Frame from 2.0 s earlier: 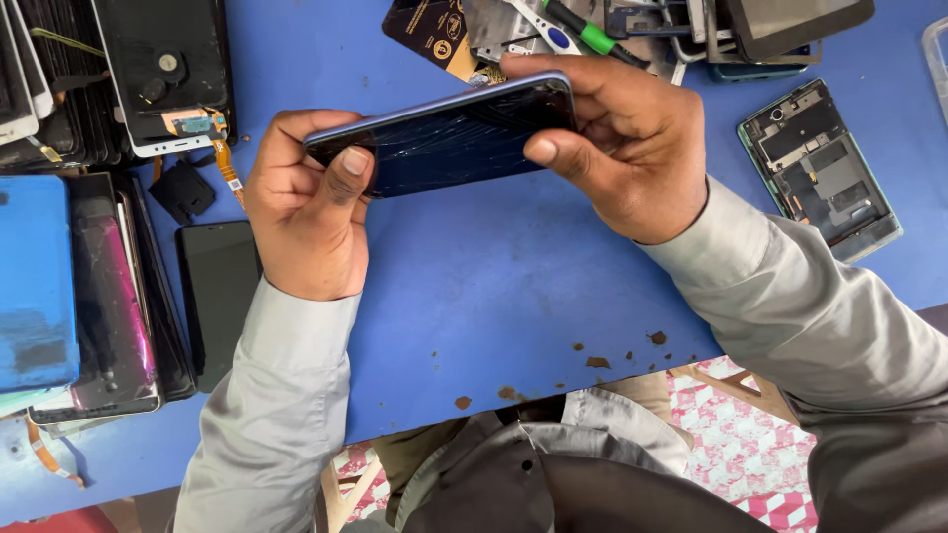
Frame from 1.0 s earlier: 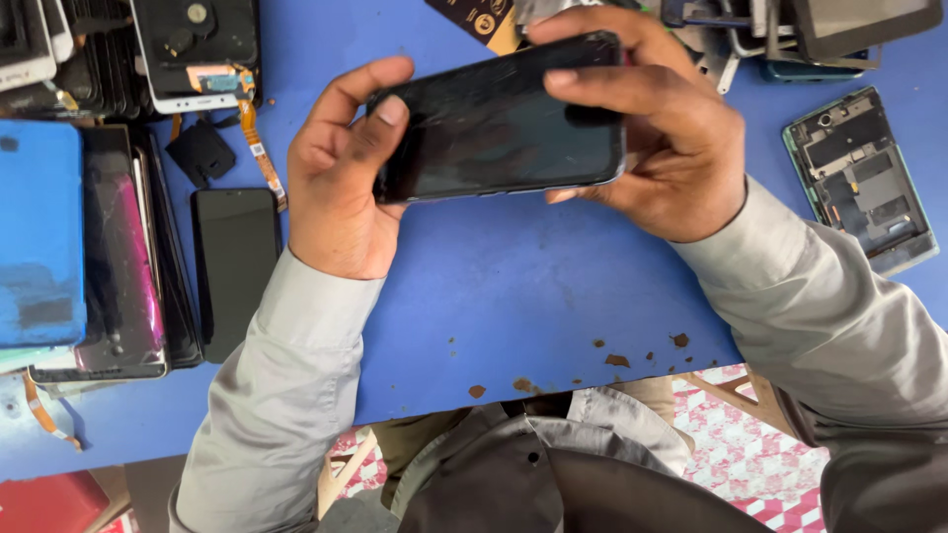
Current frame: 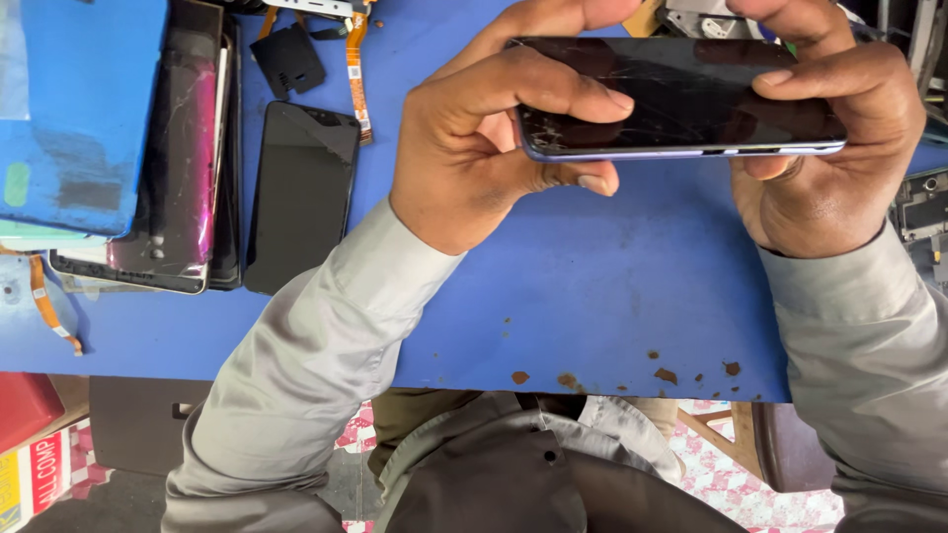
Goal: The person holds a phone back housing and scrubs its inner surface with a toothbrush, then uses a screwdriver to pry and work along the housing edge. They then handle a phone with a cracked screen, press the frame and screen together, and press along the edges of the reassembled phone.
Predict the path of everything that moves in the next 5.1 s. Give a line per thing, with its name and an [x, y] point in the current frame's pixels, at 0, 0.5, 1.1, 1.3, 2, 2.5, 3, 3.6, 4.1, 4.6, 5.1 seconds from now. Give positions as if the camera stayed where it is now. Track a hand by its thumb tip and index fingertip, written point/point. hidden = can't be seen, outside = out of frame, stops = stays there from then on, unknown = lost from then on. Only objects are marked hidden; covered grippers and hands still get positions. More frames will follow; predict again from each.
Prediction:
lavender phone with cracked screen: [674, 98] [710, 88] [675, 95] [648, 88] [608, 75] [517, 83] [509, 50] [505, 52] [534, 70] [504, 72] [526, 49]
left hand: [611, 192]/[615, 109] [622, 174]/[627, 69] [640, 207]/[654, 153] [631, 195]/[651, 139] [591, 149]/[593, 84] [518, 118]/[524, 67] [507, 79]/[514, 37] [505, 69]/[508, 41] [506, 70]/[506, 53] [486, 86]/[483, 77] [548, 120]/[524, 83]
right hand: [754, 168]/[782, 82] [824, 116]/[808, 37] [797, 89]/outside [751, 115]/[698, 20] [652, 145]/[724, 12] [548, 156]/[550, 56] [553, 119]/[545, 37] [581, 129]/[581, 40] [593, 136]/[614, 34] [581, 143]/[589, 71] [600, 147]/[613, 97]

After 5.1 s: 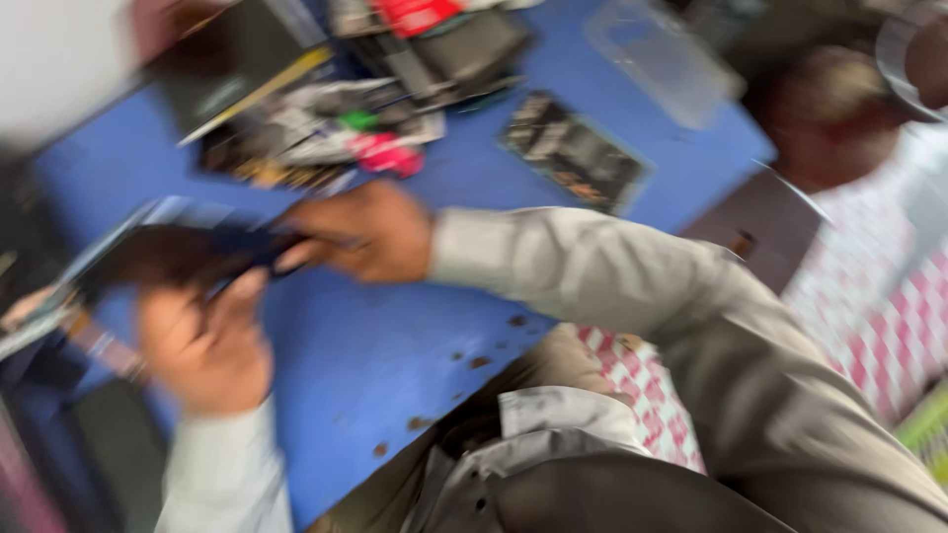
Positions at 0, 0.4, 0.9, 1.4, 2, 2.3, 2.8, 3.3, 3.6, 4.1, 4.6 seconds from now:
lavender phone with cracked screen: [185, 255] [248, 206] [302, 225] [325, 233] [339, 239] [343, 240] [334, 243] [327, 246] [326, 246] [300, 225] [299, 212]
left hand: [254, 273]/[221, 264] [263, 259]/[251, 259] [303, 263]/[302, 251] [311, 271]/[304, 245] [324, 277]/[300, 265] [310, 272]/[286, 262] [311, 272]/[287, 261] [307, 274]/[294, 261] [310, 277]/[301, 263] [279, 272]/[283, 261] [280, 267]/[279, 245]
right hand: [292, 265]/[274, 232] [326, 239]/[324, 221] [328, 245]/[316, 199] [326, 229]/[311, 176] [335, 235]/[329, 203] [336, 255]/[315, 226] [336, 257]/[312, 202] [331, 233]/[306, 189] [328, 253]/[293, 172] [334, 213]/[322, 166] [331, 207]/[325, 168]

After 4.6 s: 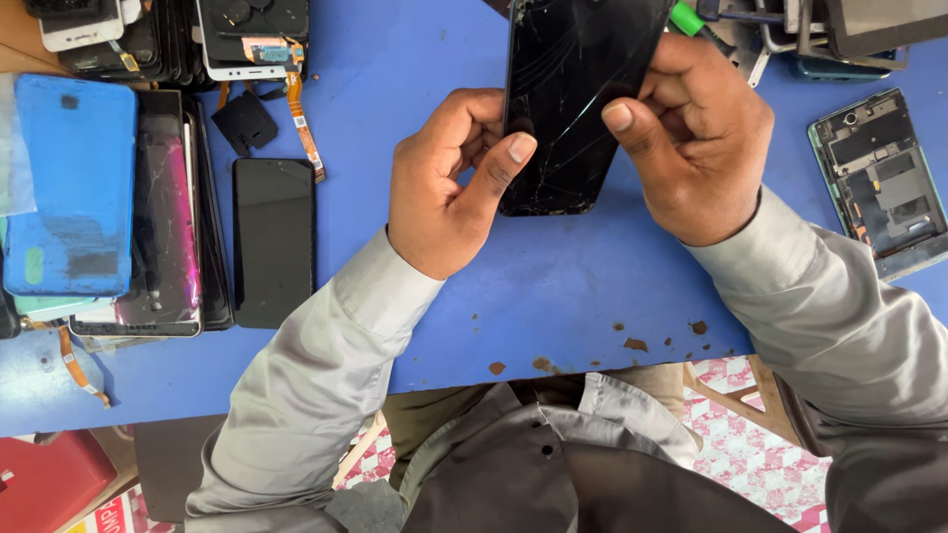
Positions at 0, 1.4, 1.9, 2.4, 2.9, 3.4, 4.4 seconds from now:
lavender phone with cracked screen: [575, 92] [585, 85] [546, 72] [531, 77] [535, 71] [551, 71] [520, 90]
left hand: [528, 142]/[525, 116] [538, 135]/[523, 102] [516, 117]/[498, 90] [501, 108]/[485, 100] [502, 112]/[499, 86] [514, 113]/[507, 70] [543, 150]/[509, 59]
right hand: [613, 105]/[627, 56] [597, 123]/[605, 104] [567, 148]/[569, 124] [560, 159]/[555, 128] [554, 161]/[566, 124] [559, 155]/[567, 115] [574, 154]/[574, 96]

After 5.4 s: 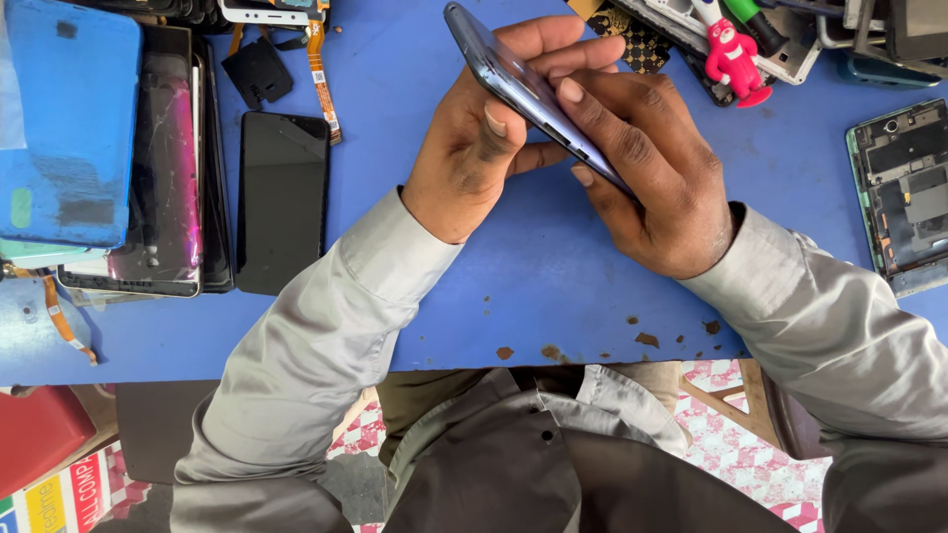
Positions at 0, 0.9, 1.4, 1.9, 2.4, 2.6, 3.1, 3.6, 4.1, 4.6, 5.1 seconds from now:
lavender phone with cracked screen: [536, 101] [518, 100] [469, 94] [476, 94] [516, 76] [513, 58] [519, 69] [533, 58] [530, 79] [549, 74] [596, 137]
left hand: [496, 130]/[563, 27] [407, 101]/[538, 45] [317, 53]/outside [325, 57]/outside [377, 36]/outside [385, 12]/outside [405, 8]/[468, 9] [410, 8]/[475, 20] [472, 28]/[496, 32] [521, 106]/[537, 56] [594, 203]/[627, 154]
right hand: [575, 161]/[569, 86] [576, 167]/[569, 93] [564, 190]/[537, 142] [546, 197]/[536, 157] [551, 196]/[551, 157] [560, 183]/[559, 141] [559, 184]/[559, 145] [564, 167]/[567, 131] [568, 164]/[567, 136] [599, 120]/[589, 114] [594, 130]/[614, 88]

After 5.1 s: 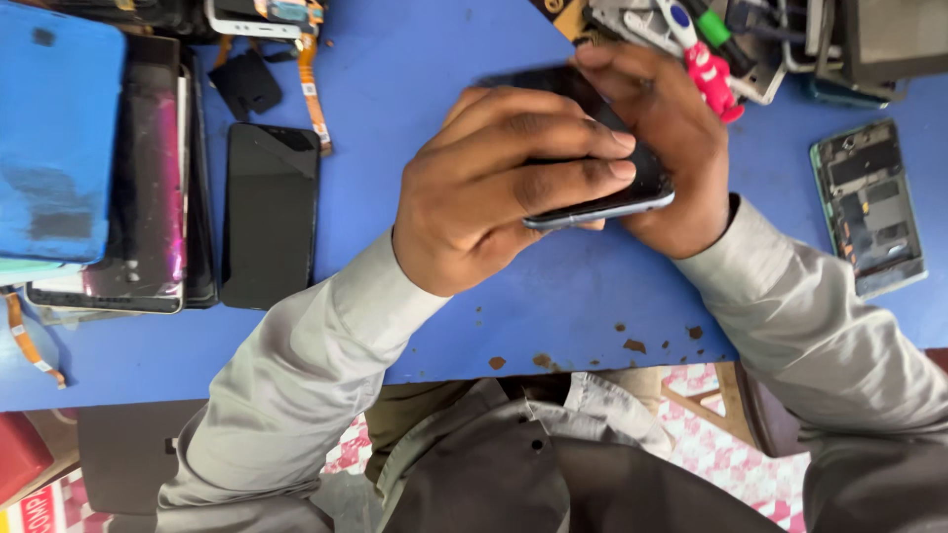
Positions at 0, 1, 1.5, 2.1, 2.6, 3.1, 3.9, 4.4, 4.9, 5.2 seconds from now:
lavender phone with cracked screen: [585, 151] [589, 115] [591, 120] [600, 121] [599, 133] [607, 133] [611, 156] [614, 157] [570, 130] [562, 124]
left hand: [586, 215]/[619, 167] [592, 188]/[590, 138] [587, 187]/[581, 150] [578, 179]/[580, 139] [578, 175]/[581, 141] [573, 174]/[576, 121] [558, 172]/[579, 127] [572, 169]/[597, 132] [552, 160]/[564, 126] [494, 145]/[527, 125]
right hand: [581, 144]/[600, 104] [594, 166]/[629, 117] [598, 179]/[629, 133] [617, 156]/[638, 120] [620, 170]/[639, 128] [631, 169]/[656, 130] [660, 160]/[670, 129] [642, 167]/[655, 130] [614, 179]/[612, 134] [598, 179]/[602, 126]

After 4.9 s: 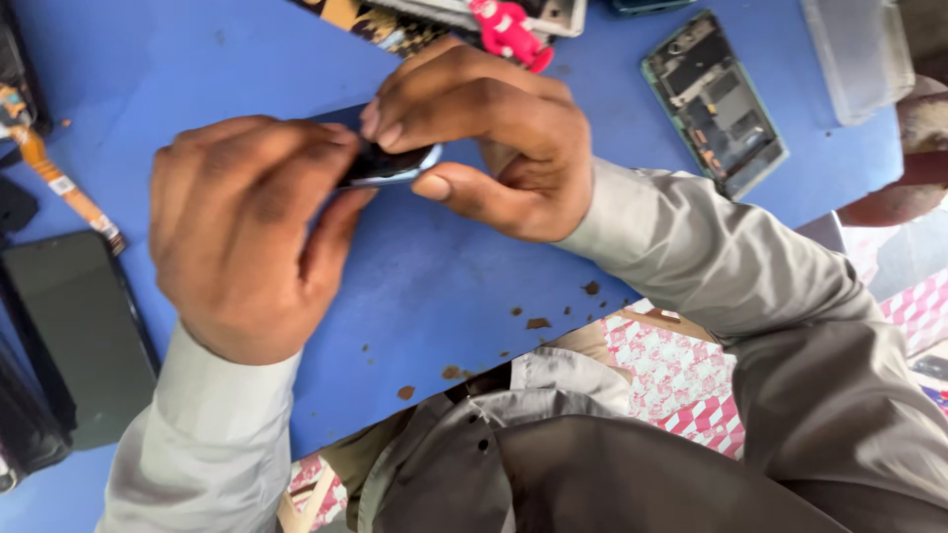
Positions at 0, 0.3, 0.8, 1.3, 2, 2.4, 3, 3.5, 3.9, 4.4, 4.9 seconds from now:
lavender phone with cracked screen: [353, 148] [351, 139] [297, 141] [301, 149] [302, 97] [327, 115] [335, 113] [326, 123] [341, 134] [369, 94] [372, 65]
left hand: [361, 178]/[342, 147] [304, 177]/[318, 149] [285, 152]/[300, 124] [300, 133]/[310, 101] [367, 103]/[372, 72] [392, 100]/[393, 69] [397, 86]/[388, 53] [347, 111]/[332, 74] unknown
right hand: [419, 187]/[397, 139] [403, 191]/[380, 134] [360, 197]/[327, 155] [395, 145]/[384, 127] [362, 59]/outside [381, 47]/outside [352, 27]/outside [368, 44]/outside [350, 29]/outside [440, 42]/[455, 43] [478, 34]/[472, 1]

